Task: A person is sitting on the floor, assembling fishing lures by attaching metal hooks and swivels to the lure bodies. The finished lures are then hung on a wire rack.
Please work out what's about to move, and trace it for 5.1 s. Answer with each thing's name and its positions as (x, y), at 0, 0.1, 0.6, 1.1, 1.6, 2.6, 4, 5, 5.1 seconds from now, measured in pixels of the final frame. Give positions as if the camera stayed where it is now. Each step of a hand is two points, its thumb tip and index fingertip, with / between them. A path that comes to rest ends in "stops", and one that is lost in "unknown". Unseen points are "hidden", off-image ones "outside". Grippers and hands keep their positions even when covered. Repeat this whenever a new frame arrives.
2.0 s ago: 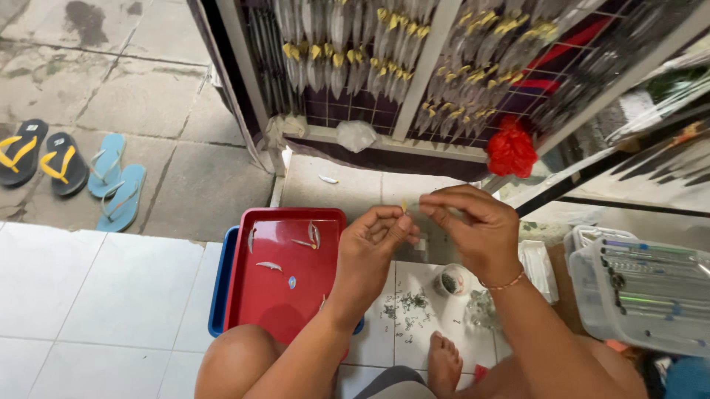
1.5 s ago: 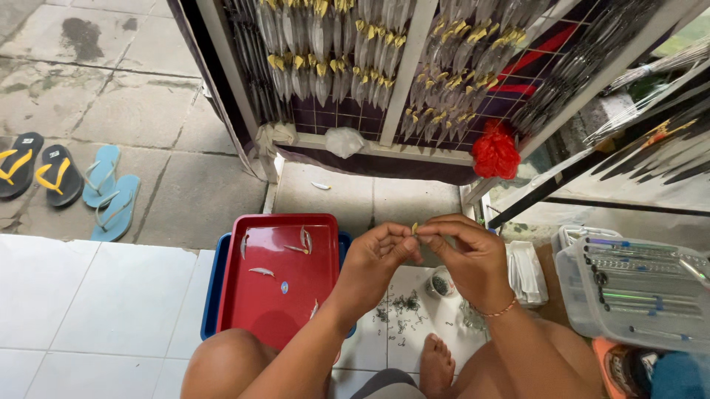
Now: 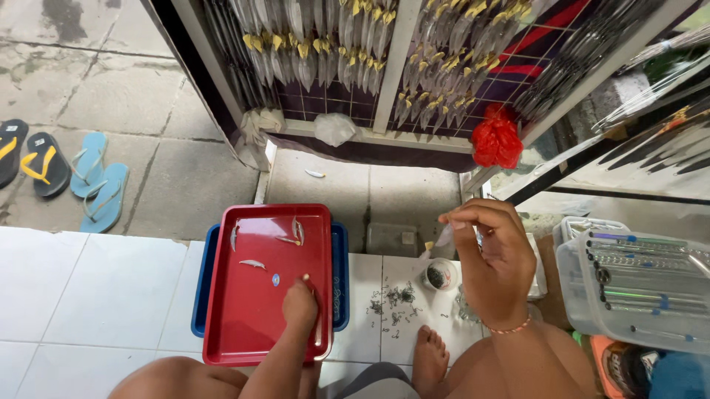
linked string of yellow-tipped silver lures: (439, 238) (437, 239) (406, 254) (385, 261) (361, 240) hidden hidden (404, 261) (425, 257)
silver lure with yellow tip: (306, 280) (304, 267) (369, 194) (360, 220) (345, 202) (346, 205) (378, 220) (422, 244) (435, 238)
left hand: (305, 286)/(307, 286) (308, 274)/(305, 272) (385, 205)/(388, 196) (359, 218)/(368, 209) (354, 213)/(358, 197) (357, 217)/(358, 202) (386, 231)/(385, 222) (327, 243)/(317, 242) (324, 284)/(311, 283)
right hand: (460, 220)/(456, 217) (462, 216)/(454, 218) (426, 230)/(427, 221) (392, 243)/(395, 240) (403, 220)/(407, 229) (389, 310)/(391, 311) (383, 227)/(386, 219) (437, 237)/(433, 227) (451, 234)/(447, 225)

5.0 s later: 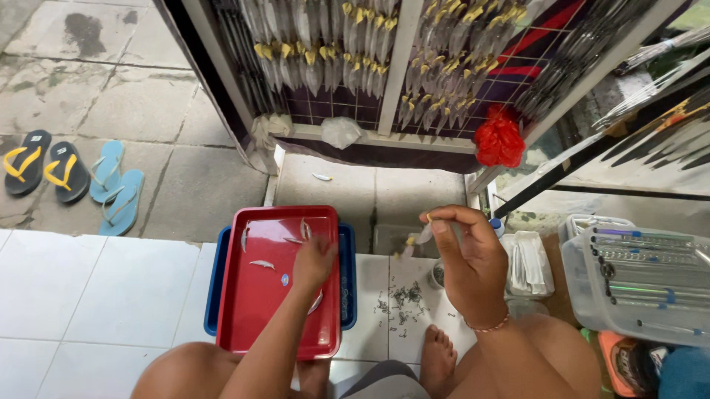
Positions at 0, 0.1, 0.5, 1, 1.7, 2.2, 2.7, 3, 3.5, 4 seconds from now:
linked string of yellow-tipped silver lures: (408, 248) (428, 244) (447, 238) (425, 249) (386, 258) (385, 261) hidden hidden hidden hidden
silver lure with yellow tip: (425, 232) (437, 226) (465, 220) (436, 227) (389, 243) (386, 247) hidden hidden hidden hidden
silver lure with yellow tip: (316, 301) (317, 300) (318, 297) (335, 200) (360, 223) (355, 220) (320, 197) (318, 182) (318, 186) (324, 188)
left hand: (334, 241)/(325, 240) (332, 282)/(319, 281) (316, 297)/(312, 300) (331, 201)/(345, 204) (338, 205)/(354, 213) (339, 203)/(356, 211) (342, 201)/(345, 204) (341, 201)/(335, 195) (340, 207)/(339, 203) (342, 207)/(343, 207)
right hand: (439, 224)/(435, 216) (452, 222)/(449, 214) (482, 213)/(478, 203) (446, 217)/(441, 208) (395, 236)/(390, 226) (393, 239)/(391, 227) (400, 278)/(404, 279) (403, 310)/(402, 317) (394, 297)/(394, 301) (389, 296)/(389, 299)

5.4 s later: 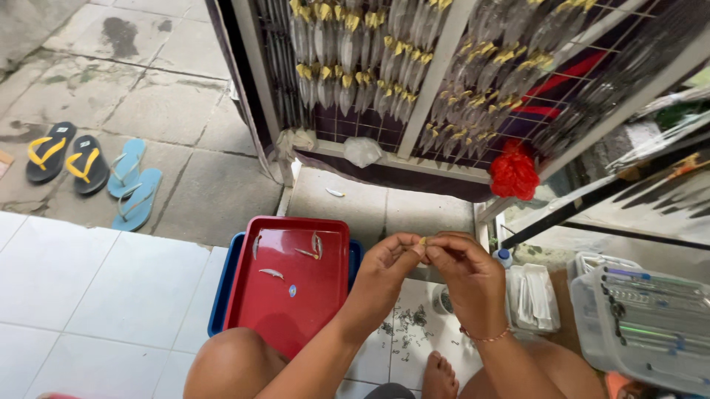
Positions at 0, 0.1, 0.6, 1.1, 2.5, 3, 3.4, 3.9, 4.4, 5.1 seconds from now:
silver lure with yellow tip: (419, 245) (410, 252) (474, 249) (461, 244) (418, 260) hidden hidden hidden hidden hidden
silver lure with yellow tip: (271, 273) (271, 273) (279, 273) (285, 272) (422, 215) (414, 204) (410, 206) (423, 221) (462, 236) (470, 233)
left hand: (422, 247)/(427, 249) (425, 246)/(428, 243) (281, 260)/(289, 255) (288, 278)/(283, 280) (422, 224)/(420, 208) (418, 232)/(414, 215) (423, 240)/(413, 225) (426, 235)/(423, 223) (458, 244)/(458, 227) (455, 245)/(454, 230)
right hand: (430, 252)/(429, 244) (436, 248)/(434, 243) (485, 248)/(485, 240) (480, 241)/(482, 233) (414, 257)/(414, 253) (438, 337)/(437, 328) (430, 332)/(435, 334) (429, 243)/(429, 232) (462, 233)/(459, 229) (475, 228)/(466, 225)

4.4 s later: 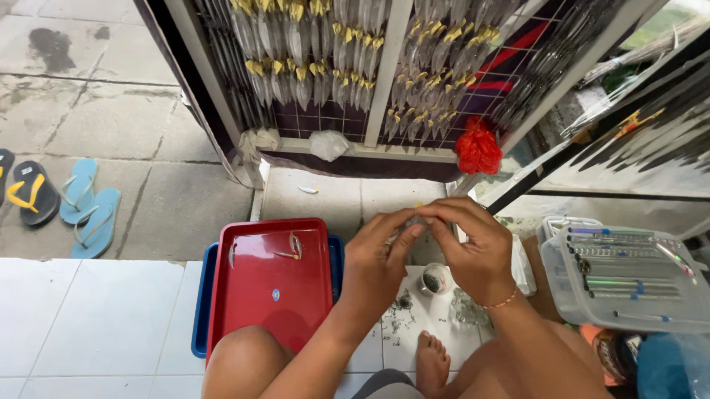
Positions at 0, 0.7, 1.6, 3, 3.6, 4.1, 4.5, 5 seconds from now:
silver lure with yellow tip: (414, 218) (416, 215) (409, 218) (389, 208) (397, 13) outside outside outside
left hand: (419, 226)/(418, 210) (418, 228)/(416, 213) (415, 215)/(418, 208) (395, 205)/(396, 198) (402, 11)/(403, 6) outside outside outside
right hand: (423, 215)/(419, 211) (434, 208)/(425, 207) (414, 212)/(414, 205) (407, 215)/(400, 197) (403, 228)/(395, 218) (373, 249)/(368, 232) unknown

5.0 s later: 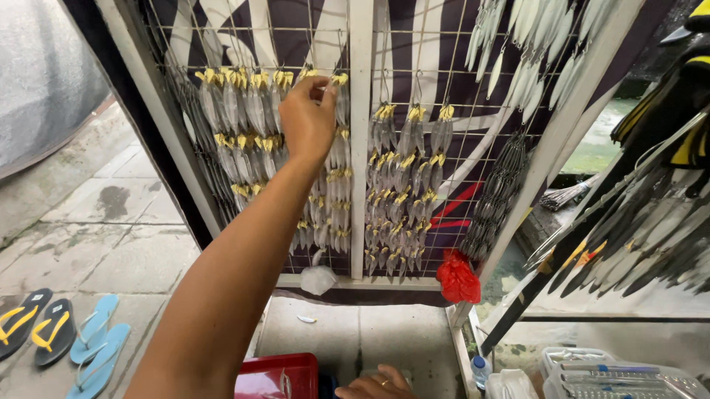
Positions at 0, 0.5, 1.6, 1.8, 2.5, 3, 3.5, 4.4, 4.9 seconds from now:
left hand: (333, 87)/(332, 83) (322, 192)/(321, 185) (330, 221)/(327, 222) (344, 222)/(332, 218) (339, 224)/(333, 219) (331, 225)/(325, 227) (343, 223)/(330, 218) (336, 227)/(333, 230) (354, 219)/(348, 220)
right hand: outside/(339, 391) outside/(341, 398) outside outside stops

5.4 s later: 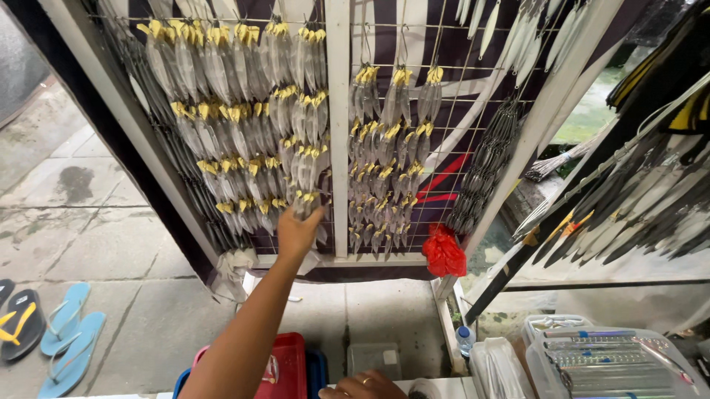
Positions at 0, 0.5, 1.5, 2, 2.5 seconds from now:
left hand: (319, 210)/(317, 213) (298, 229)/(297, 235) (296, 181)/(285, 168) (305, 178)/(293, 164) (296, 185)/(297, 192)

